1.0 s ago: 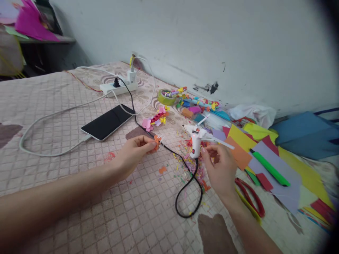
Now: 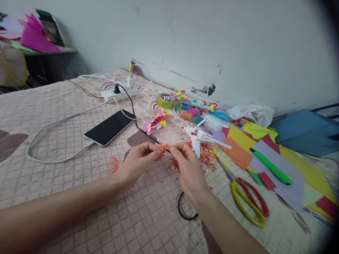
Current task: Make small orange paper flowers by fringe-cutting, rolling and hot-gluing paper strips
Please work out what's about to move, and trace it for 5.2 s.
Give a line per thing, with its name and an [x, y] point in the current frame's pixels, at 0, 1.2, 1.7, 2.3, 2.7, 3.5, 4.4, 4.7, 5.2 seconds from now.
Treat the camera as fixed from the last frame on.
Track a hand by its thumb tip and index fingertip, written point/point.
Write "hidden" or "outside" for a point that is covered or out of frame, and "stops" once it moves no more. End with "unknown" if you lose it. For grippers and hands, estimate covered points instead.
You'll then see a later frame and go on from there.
orange paper tassel with white string loop: [162, 150] [163, 151] [163, 152] [163, 156] [163, 156] stops
right hand: [171, 147]/[172, 151] [167, 147]/[168, 151] [167, 147]/[169, 152] [167, 150]/[168, 154] [168, 149]/[169, 152] [167, 152]/[173, 146] [167, 154]/[170, 147] [168, 153]/[171, 147] [170, 150]/[171, 147]

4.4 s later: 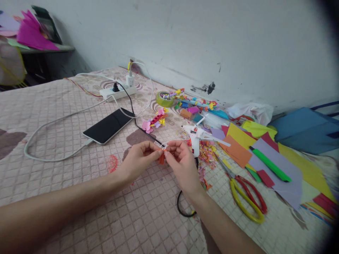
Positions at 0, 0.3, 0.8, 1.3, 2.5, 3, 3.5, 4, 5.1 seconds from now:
orange paper tassel with white string loop: [162, 157] [163, 156] [164, 156] [167, 157] [250, 172] [280, 184] [284, 196] [263, 202] [256, 215]
left hand: [164, 151]/[161, 155] [164, 150]/[163, 156] [165, 151]/[164, 157] [169, 154]/[167, 159] [189, 138]/[189, 135] [280, 190]/[263, 172] [280, 190]/[266, 193] [285, 218]/[263, 210] [273, 208]/[261, 220]
right hand: [166, 152]/[169, 145] [167, 151]/[170, 145] [169, 149]/[170, 145] [171, 145]/[168, 139] [285, 148]/[278, 138] [336, 174]/[322, 157] outside outside [265, 204]/[251, 201]

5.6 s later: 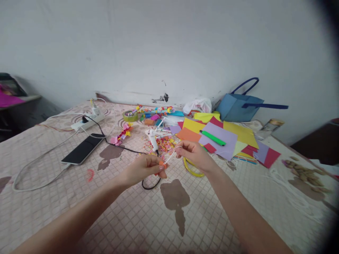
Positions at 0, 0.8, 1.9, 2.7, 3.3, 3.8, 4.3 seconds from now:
orange paper tassel with white string loop: [163, 167] [163, 176] [162, 174] [149, 170] [154, 182] [156, 181] [156, 183]
left hand: [168, 168]/[167, 174] [169, 179]/[168, 183] [169, 176]/[166, 182] [153, 172]/[151, 172] [156, 178]/[157, 180] [155, 177]/[157, 183] [157, 178]/[160, 179]
right hand: [175, 149]/[177, 153] [164, 138]/[166, 139] [156, 138]/[159, 139] [158, 163]/[154, 165] [160, 175]/[159, 180] [158, 170]/[159, 174] [158, 169]/[158, 173]

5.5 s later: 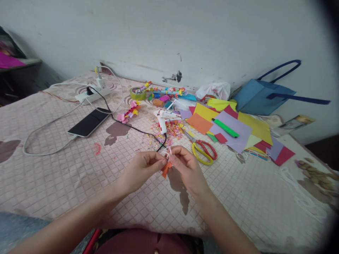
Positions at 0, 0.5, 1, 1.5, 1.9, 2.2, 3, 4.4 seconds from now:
left hand: [168, 161]/[168, 170] [166, 158]/[165, 168] [166, 157]/[166, 165] [167, 157]/[166, 166] [169, 156]/[169, 164] [170, 155]/[166, 160] [170, 157]/[169, 160] [174, 165]/[171, 166]
right hand: [170, 156]/[170, 158] [175, 153]/[169, 155] [171, 159]/[170, 162] [171, 159]/[170, 161] [173, 162]/[170, 164] [172, 161]/[171, 165] [174, 160]/[172, 167] [175, 157]/[173, 160]

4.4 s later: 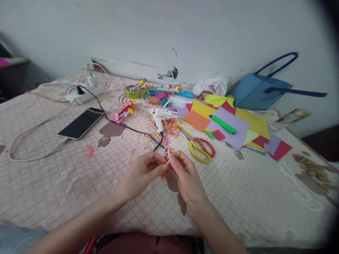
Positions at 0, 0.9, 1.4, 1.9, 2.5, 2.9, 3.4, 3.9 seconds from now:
orange paper tassel with white string loop: [166, 170] [165, 169] [160, 162] [170, 179] [170, 164] [164, 164] stops
left hand: [170, 166]/[167, 167] [169, 167]/[167, 168] [158, 163]/[162, 160] [158, 181]/[172, 177] [170, 167]/[170, 160] [167, 161]/[168, 157] [171, 145]/[167, 154] [162, 147]/[162, 150]
right hand: [171, 157]/[169, 161] [183, 151]/[184, 142] [188, 161]/[188, 157] [215, 164]/[216, 164] [212, 146]/[215, 145] [179, 133]/[178, 143] [171, 142]/[168, 148] [168, 146]/[163, 150]

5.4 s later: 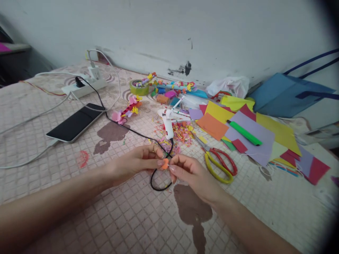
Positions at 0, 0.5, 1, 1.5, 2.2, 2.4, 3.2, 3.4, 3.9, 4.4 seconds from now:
orange paper tassel with white string loop: [165, 165] [163, 166] [164, 170] [164, 172] [165, 173] [164, 174] [155, 213] [152, 205] [154, 205] [156, 188]
left hand: [167, 164]/[165, 160] [163, 165]/[164, 161] [162, 169]/[162, 168] [163, 171]/[163, 170] [163, 173]/[164, 172] [163, 173]/[165, 173] [149, 162]/[148, 165] [147, 167]/[148, 171] [152, 189]/[156, 193] [157, 195]/[162, 186]
right hand: [169, 166]/[171, 172] [166, 167]/[167, 172] [167, 168]/[167, 172] [169, 173]/[168, 174] [168, 173]/[168, 177] [167, 174]/[168, 177] [174, 190]/[168, 186] [176, 164]/[172, 166] [168, 196]/[163, 201] [166, 186]/[165, 192]

